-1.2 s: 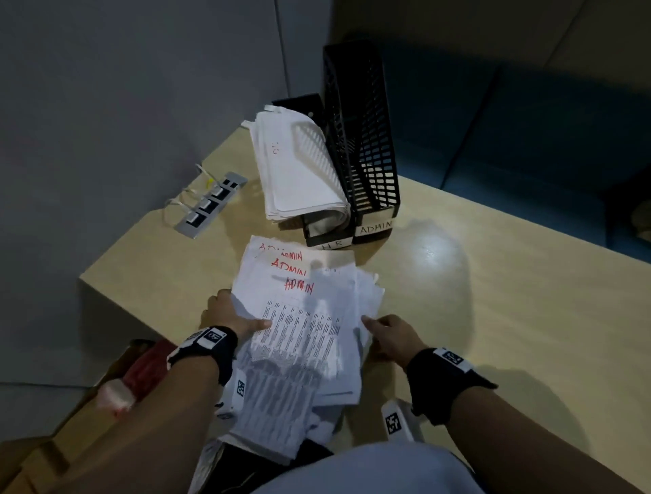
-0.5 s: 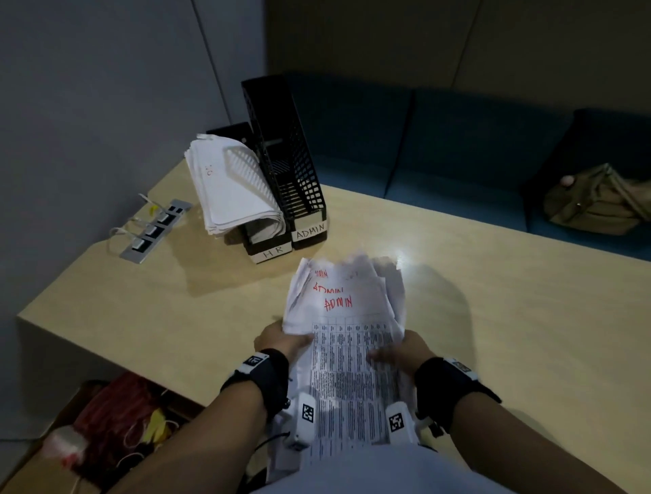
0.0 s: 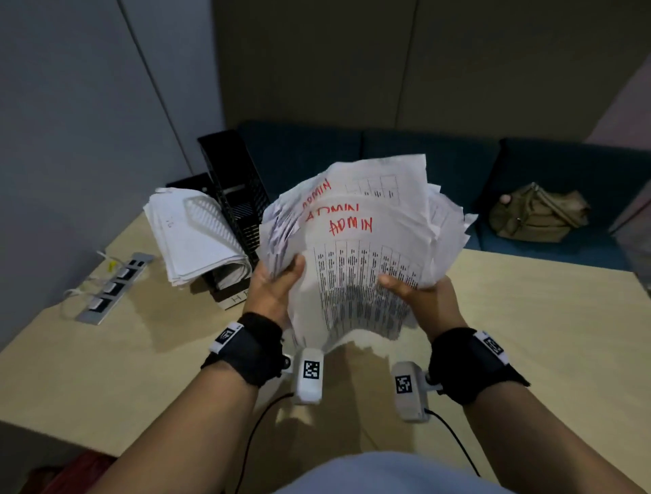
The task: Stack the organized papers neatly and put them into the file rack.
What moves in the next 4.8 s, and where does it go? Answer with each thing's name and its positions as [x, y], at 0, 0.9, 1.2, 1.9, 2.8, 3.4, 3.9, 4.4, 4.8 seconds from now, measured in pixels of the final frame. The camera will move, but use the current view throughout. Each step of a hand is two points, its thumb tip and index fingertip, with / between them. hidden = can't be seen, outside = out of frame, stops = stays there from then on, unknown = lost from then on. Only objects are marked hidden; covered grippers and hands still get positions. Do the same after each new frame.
stack of white papers marked ADMIN: [358, 255] [340, 372] [344, 373] [359, 299] [359, 281] [357, 287] [359, 266] [351, 288] [345, 293]
left hand: [313, 262]/[303, 243] [286, 335]/[281, 347] [293, 331]/[288, 345] [325, 295]/[324, 274] [326, 266]/[320, 255] [330, 265]/[326, 253] [343, 256]/[332, 234] [305, 220]/[307, 235] [298, 227]/[300, 233]
right hand: [382, 281]/[391, 260] [408, 361]/[409, 372] [401, 365]/[402, 370] [387, 301]/[402, 277] [403, 259]/[459, 229] [380, 266]/[419, 216] [383, 275]/[393, 265] [386, 275]/[403, 245] [400, 273]/[399, 250]

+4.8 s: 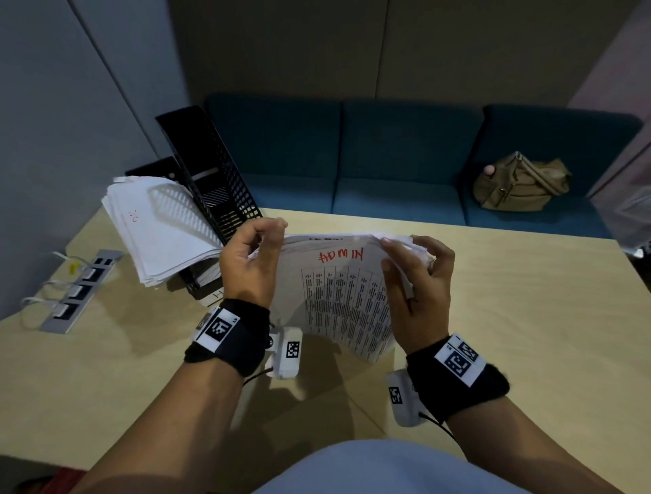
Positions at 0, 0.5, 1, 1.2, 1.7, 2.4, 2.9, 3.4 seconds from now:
stack of white papers marked ADMIN: [338, 290] [345, 288] [344, 285] [342, 269] [333, 275] [290, 180] [201, 144] [207, 183]
left hand: [280, 221]/[283, 225] [304, 282]/[304, 258] [318, 280]/[311, 251] [312, 267]/[302, 238] [304, 280]/[292, 246] [226, 184]/[218, 176] [206, 201]/[196, 178] [214, 205]/[201, 186]
right hand: [395, 264]/[394, 239] [373, 274]/[399, 247] [368, 282]/[382, 263] [370, 271]/[383, 246] [361, 275]/[373, 253] [307, 234]/[307, 234] [251, 189]/[240, 188] [231, 226]/[231, 221]

